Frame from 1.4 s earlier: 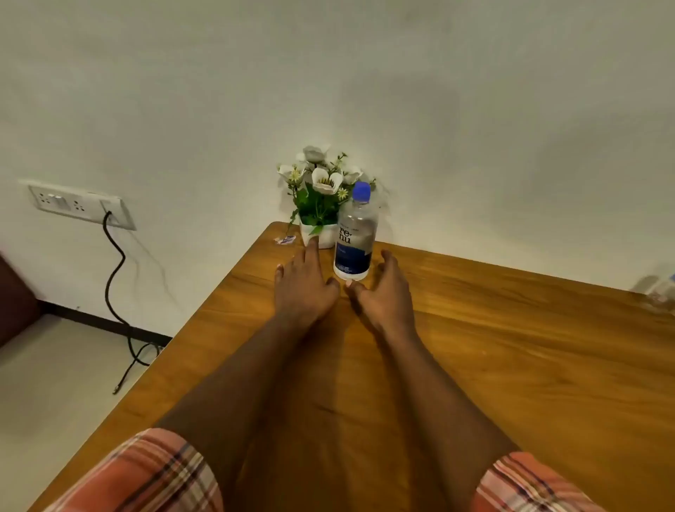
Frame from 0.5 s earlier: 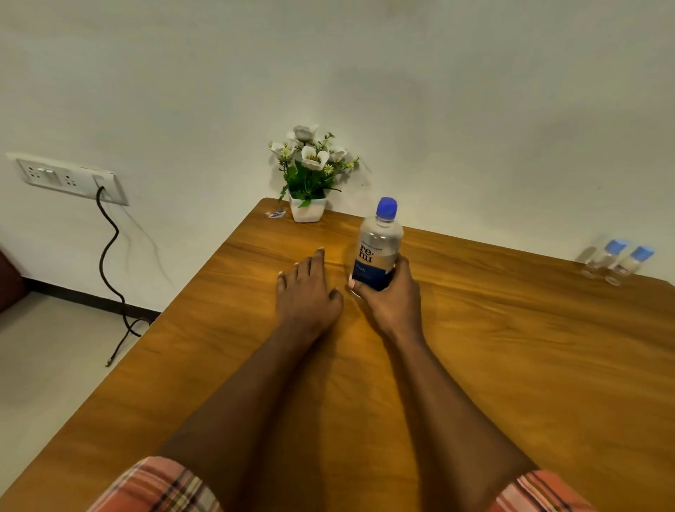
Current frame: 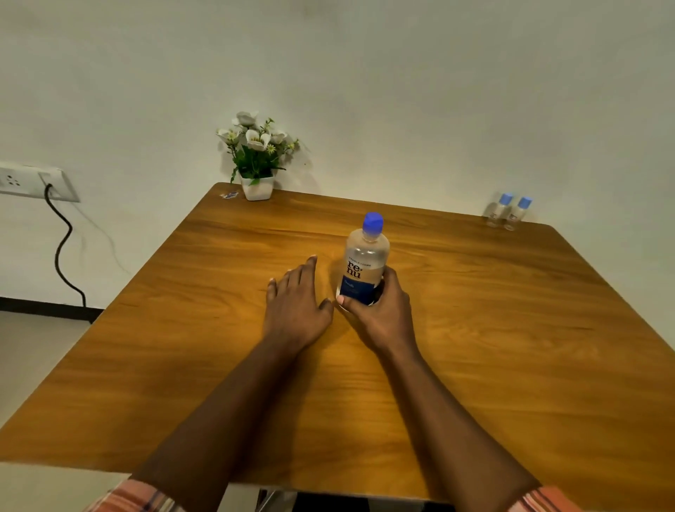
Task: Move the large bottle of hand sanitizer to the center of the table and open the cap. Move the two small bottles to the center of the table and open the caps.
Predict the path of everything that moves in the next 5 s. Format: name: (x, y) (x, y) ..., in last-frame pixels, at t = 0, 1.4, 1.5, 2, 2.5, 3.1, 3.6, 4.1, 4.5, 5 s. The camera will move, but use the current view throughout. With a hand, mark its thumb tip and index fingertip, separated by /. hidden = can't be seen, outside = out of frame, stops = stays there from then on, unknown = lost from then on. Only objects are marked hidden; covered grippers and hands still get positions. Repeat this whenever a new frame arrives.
large clear bottle with blue label: (364, 268) (374, 294) (374, 294) (374, 294) (374, 295) (374, 292) (351, 275) (323, 260) stops
dark blue screw cap: (373, 223) (386, 251) (386, 251) (386, 246) (383, 246) (407, 248) (395, 288) (355, 287) (352, 291) (352, 291)
left hand: (333, 294)/(309, 249) (378, 327)/(346, 281) (377, 327)/(348, 282) (377, 327)/(349, 283) (377, 326)/(347, 282) (383, 327)/(351, 280) (362, 305)/(333, 269) (334, 289)/(308, 258) (331, 297)/(297, 257) (420, 340)/(417, 306)
right hand: (335, 298)/(371, 263) (367, 241)/(381, 231) (371, 242)/(380, 232) (375, 257)/(364, 222) (374, 251)/(373, 239) (400, 257)/(396, 222) (385, 296)/(400, 267) (349, 292)/(356, 274) (343, 299)/(362, 272) (422, 311)/(446, 283)

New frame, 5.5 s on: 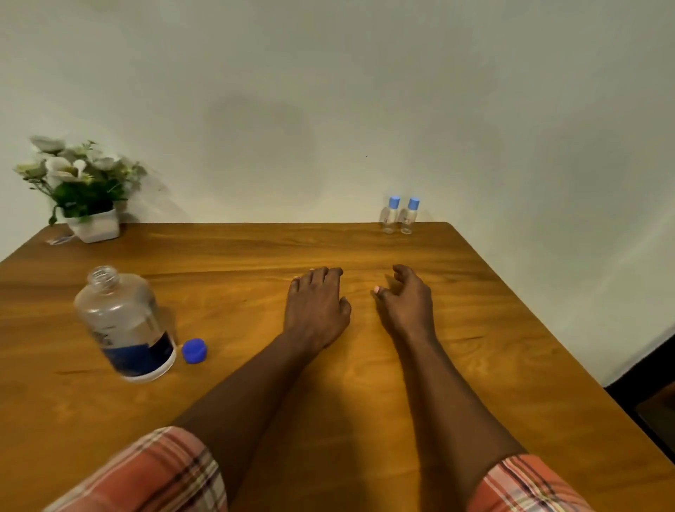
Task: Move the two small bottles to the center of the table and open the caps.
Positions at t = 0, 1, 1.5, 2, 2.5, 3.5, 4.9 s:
small clear bottle: (390, 220) (389, 215) (384, 240) (344, 316) (318, 350) (289, 351) (284, 351)
light blue cap: (393, 203) (393, 201) (390, 222) (349, 293) (321, 323) (322, 342) (317, 346)
left hand: (347, 294)/(339, 267) (366, 239)/(353, 223) (360, 258)/(350, 241) (326, 338)/(314, 302) (306, 364)/(295, 333) (279, 357)/(277, 330) (266, 353)/(277, 338)
right hand: (375, 285)/(396, 263) (382, 217)/(393, 219) (377, 237)/(385, 241) (332, 312)/(351, 304) (304, 352)/(328, 335) (335, 329)/(330, 336) (324, 340)/(322, 337)

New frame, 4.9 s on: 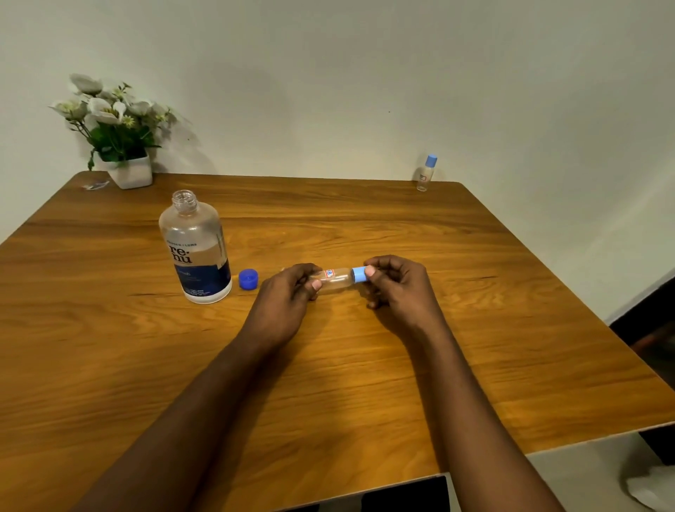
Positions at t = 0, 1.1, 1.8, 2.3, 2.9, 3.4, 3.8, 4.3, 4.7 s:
light blue cap: (360, 274) (366, 278) (384, 260) (361, 274) (354, 280) stops
left hand: (316, 279)/(323, 268) (323, 287)/(327, 267) (325, 287)/(321, 258) (338, 282)/(328, 260) (333, 294)/(312, 260) (406, 326)/(406, 296) (423, 252)/(419, 229) (415, 204)/(407, 193) (413, 200)/(405, 190)
right hand: (365, 271)/(363, 268) (369, 264)/(358, 266) (377, 276)/(386, 236) (356, 284)/(361, 256) (348, 293)/(375, 241) (413, 271)/(427, 249) (445, 241)/(458, 222) (426, 191)/(444, 178) (417, 182)/(430, 174)

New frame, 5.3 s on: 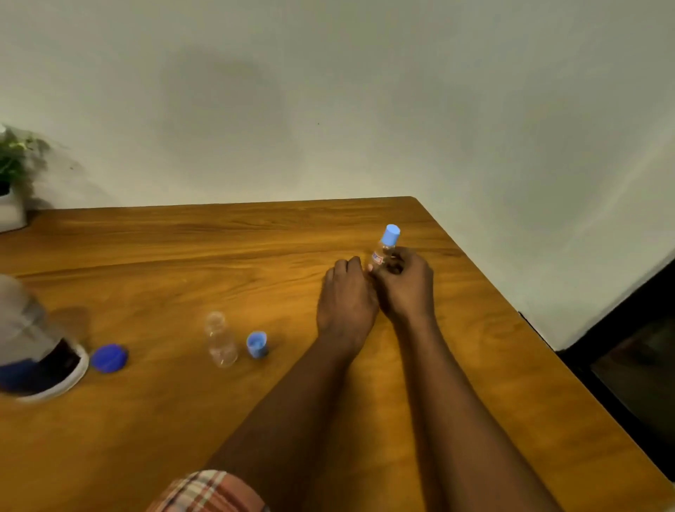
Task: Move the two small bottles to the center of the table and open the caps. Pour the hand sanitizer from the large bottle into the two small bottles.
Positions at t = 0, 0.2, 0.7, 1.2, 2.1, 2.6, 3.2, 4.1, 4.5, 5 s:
small clear bottle: (382, 257) (359, 309) (230, 411) (191, 412) (191, 403) (191, 405) (193, 406) (174, 396) (176, 399) (161, 407)
light blue cap: (390, 235) (368, 284) (251, 400) (213, 408) (222, 399) (226, 401) (237, 395) (242, 385) stops
left hand: (367, 277)/(360, 262) (353, 327)/(358, 314) (233, 428)/(237, 374) (195, 427)/(188, 377) (185, 417)/(186, 372) (186, 417)/(186, 371) (185, 421)/(179, 373) (192, 411)/(180, 382) (190, 408)/(179, 386) (172, 417)/(166, 389)
right hand: (369, 264)/(381, 249) (347, 313)/(352, 304) (255, 398)/(268, 372) (224, 383)/(221, 397) (232, 395)/(235, 356) (231, 400)/(233, 363) (237, 397)/(241, 377) (235, 396)/(249, 376) (234, 397)/(251, 373) (235, 382)/(247, 378)

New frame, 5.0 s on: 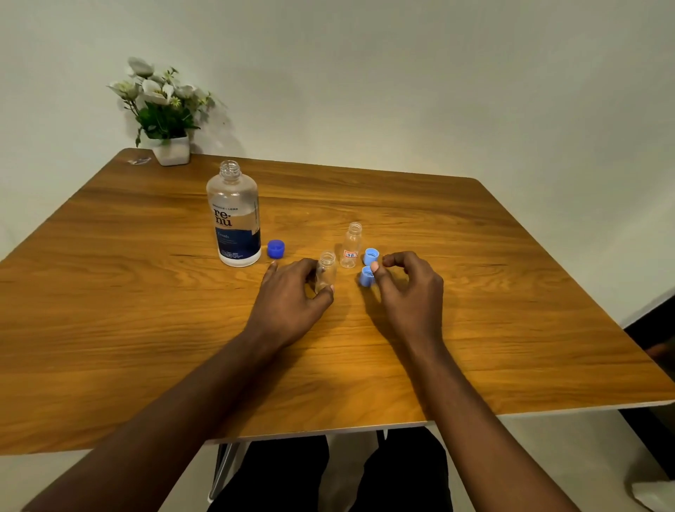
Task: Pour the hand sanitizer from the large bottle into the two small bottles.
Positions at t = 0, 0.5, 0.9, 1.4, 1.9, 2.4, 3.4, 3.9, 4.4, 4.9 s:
large clear bottle with blue label: (235, 216) (235, 216) (235, 216) (236, 216) (258, 220) (255, 228) (260, 229) (262, 227) stops
small clear bottle: (326, 273) (230, 278) (200, 272) (198, 271) (184, 261) (186, 256) (190, 259) stops
left hand: (333, 280)/(324, 267) (243, 289)/(233, 270) (213, 283)/(206, 269) (210, 282)/(205, 272) (199, 276)/(178, 244) (195, 271)/(182, 240) (196, 273)/(185, 242) (197, 275)/(187, 244) stops
right hand: (375, 264)/(381, 264) (289, 270)/(294, 246) (229, 242)/(273, 194) (208, 228)/(253, 183) (243, 245)/(276, 181) (252, 256)/(260, 190) (262, 255)/(257, 195) (266, 251)/(257, 192) (268, 245)/(257, 191) (271, 242)/(257, 190)

